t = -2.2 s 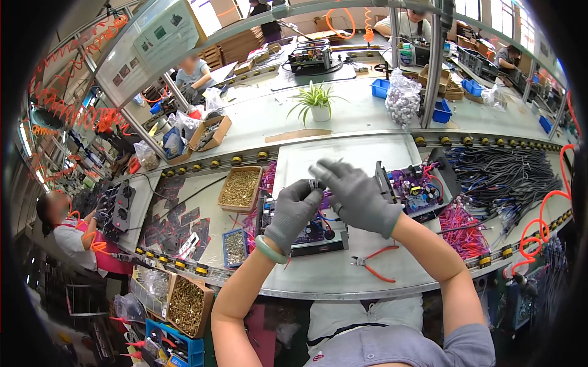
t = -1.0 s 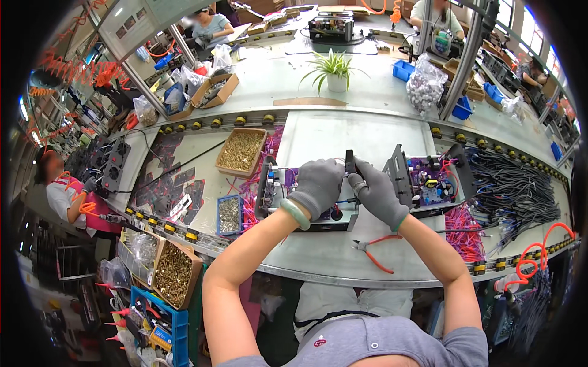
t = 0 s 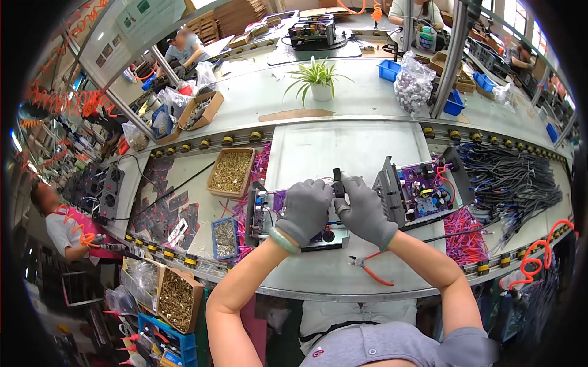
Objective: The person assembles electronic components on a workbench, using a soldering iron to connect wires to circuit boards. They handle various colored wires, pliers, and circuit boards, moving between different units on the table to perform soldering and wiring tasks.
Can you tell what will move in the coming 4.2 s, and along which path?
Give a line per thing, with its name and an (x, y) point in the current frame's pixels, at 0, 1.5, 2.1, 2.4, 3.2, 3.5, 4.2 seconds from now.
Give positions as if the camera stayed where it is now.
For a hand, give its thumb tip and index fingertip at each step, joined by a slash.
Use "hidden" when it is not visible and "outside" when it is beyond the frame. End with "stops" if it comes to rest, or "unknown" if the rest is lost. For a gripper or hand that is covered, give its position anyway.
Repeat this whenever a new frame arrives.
open black chassis with purple circuit board: (424, 191) (424, 199) (431, 196) (429, 195) (452, 207) (431, 197) (432, 195)
left hand: (325, 201)/(322, 198) (387, 223)/(378, 194) (401, 223)/(386, 193) (399, 224)/(383, 188) (460, 207)/(472, 175) (451, 201)/(455, 191) (442, 205)/(441, 198)
right hand: (339, 199)/(342, 176) (488, 226)/(487, 224) (493, 225)/(494, 221) (503, 212)/(505, 206) (469, 191)/(466, 175) (465, 196)/(468, 194) (461, 205)/(464, 194)

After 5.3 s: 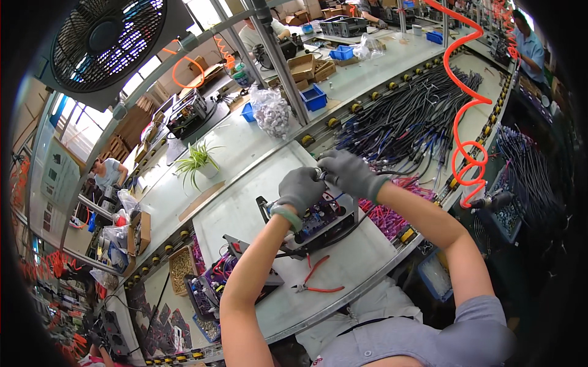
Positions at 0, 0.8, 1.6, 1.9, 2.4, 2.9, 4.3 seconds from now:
open black chassis with purple circuit board: (228, 280) (228, 280) (228, 280) (228, 280) (228, 280) (228, 280) (232, 265)
open black chassis with purple circuit board: (311, 216) (309, 211) (309, 212) (308, 212) (310, 210) (308, 211) (301, 198)
left hand: (326, 183)/(318, 183) (322, 189)/(316, 189) (326, 185)/(319, 186) (326, 184)/(318, 183) (319, 185)/(313, 185) (321, 185)/(315, 183) (226, 290)/(222, 287)
right hand: (330, 172)/(327, 166) (335, 174)/(332, 172) (333, 175)/(332, 172) (331, 173)/(328, 163) (332, 174)/(328, 163) (338, 178)/(332, 171) (305, 197)/(292, 183)

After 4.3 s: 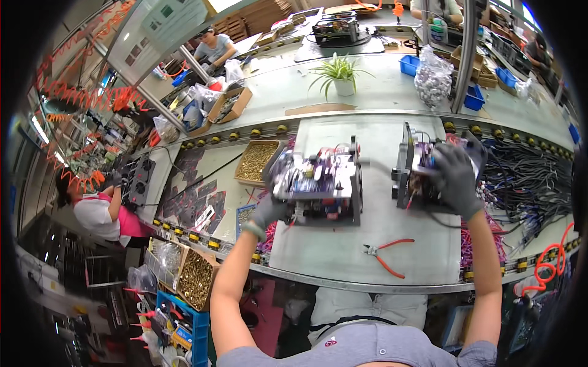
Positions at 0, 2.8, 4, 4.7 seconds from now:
open black chassis with purple circuit board: (317, 183) (330, 210) stops
open black chassis with purple circuit board: (436, 172) (439, 193) stops
pneumatic screwdriver with orange coiled hose: hidden hidden (455, 262) (475, 265)
left hand: (294, 202)/(291, 197) (202, 266)/(202, 264) (207, 242)/(214, 237) (391, 248)/(401, 253)
right hand: (436, 174)/(437, 154) (526, 240)/(522, 234) (441, 264)/(461, 245) (437, 274)/(452, 243)

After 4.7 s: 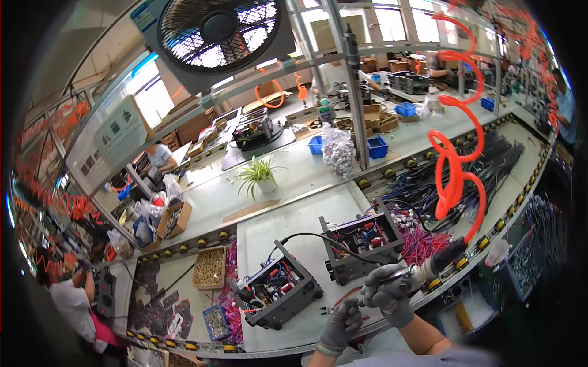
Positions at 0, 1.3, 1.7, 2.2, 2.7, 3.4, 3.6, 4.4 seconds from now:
pneumatic screwdriver with orange coiled hose: (415, 275) (317, 247) (306, 252) (299, 252) stops
left hand: (343, 301)/(354, 302) (251, 291)/(243, 286) (266, 296)/(249, 291) (259, 297)/(252, 293) (261, 295)/(258, 288) (254, 297)/(260, 291) (255, 295)/(260, 291) (265, 295)/(262, 293)
right hand: (377, 299)/(380, 271) (313, 238)/(303, 237) (301, 241)/(291, 238) (293, 243)/(284, 241) (289, 246)/(283, 244) stops

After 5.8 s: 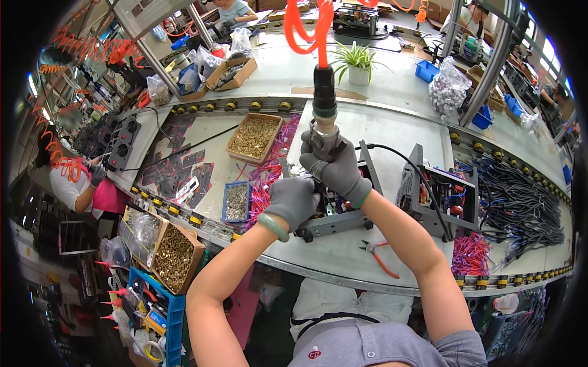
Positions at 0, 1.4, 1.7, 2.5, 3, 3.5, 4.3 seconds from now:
pneumatic screwdriver with orange coiled hose: (323, 128) (458, 253) (463, 268) (470, 273) (450, 230) (375, 186) (376, 180)
left hand: (318, 196)/(306, 194) (359, 239)/(368, 252) (364, 238)/(370, 255) (370, 251)/(380, 265) (361, 252)/(378, 264) (290, 232)/(284, 219) (321, 200)/(314, 197)
right hand: (300, 160)/(305, 145) (425, 255)/(430, 229) (425, 277)/(432, 245) (444, 275)/(443, 245) (449, 224)/(447, 204) (385, 169)/(365, 160) (378, 167)/(363, 158)

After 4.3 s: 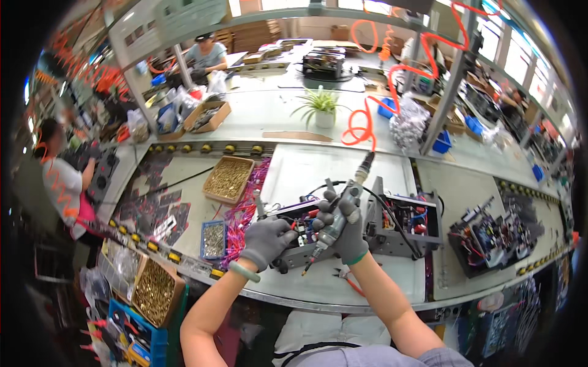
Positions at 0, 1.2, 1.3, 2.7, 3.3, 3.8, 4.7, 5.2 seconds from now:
pneumatic screwdriver with orange coiled hose: (342, 211) (351, 186) (348, 190) (398, 235) (466, 276) (470, 281) (452, 268) (456, 252)
left hand: (293, 234)/(286, 232) (284, 249)/(280, 249) (284, 249)/(280, 249) (332, 284)/(337, 286) (383, 287)/(383, 292) (396, 281)/(396, 285) (365, 264)/(371, 276) (379, 264)/(391, 280)
right hand: (342, 200)/(328, 193) (312, 207)/(314, 186) (308, 212)/(310, 192) (368, 258)/(370, 236) (458, 274)/(451, 262) (465, 276)/(457, 266) (439, 267)/(435, 251) (464, 247)/(454, 231)

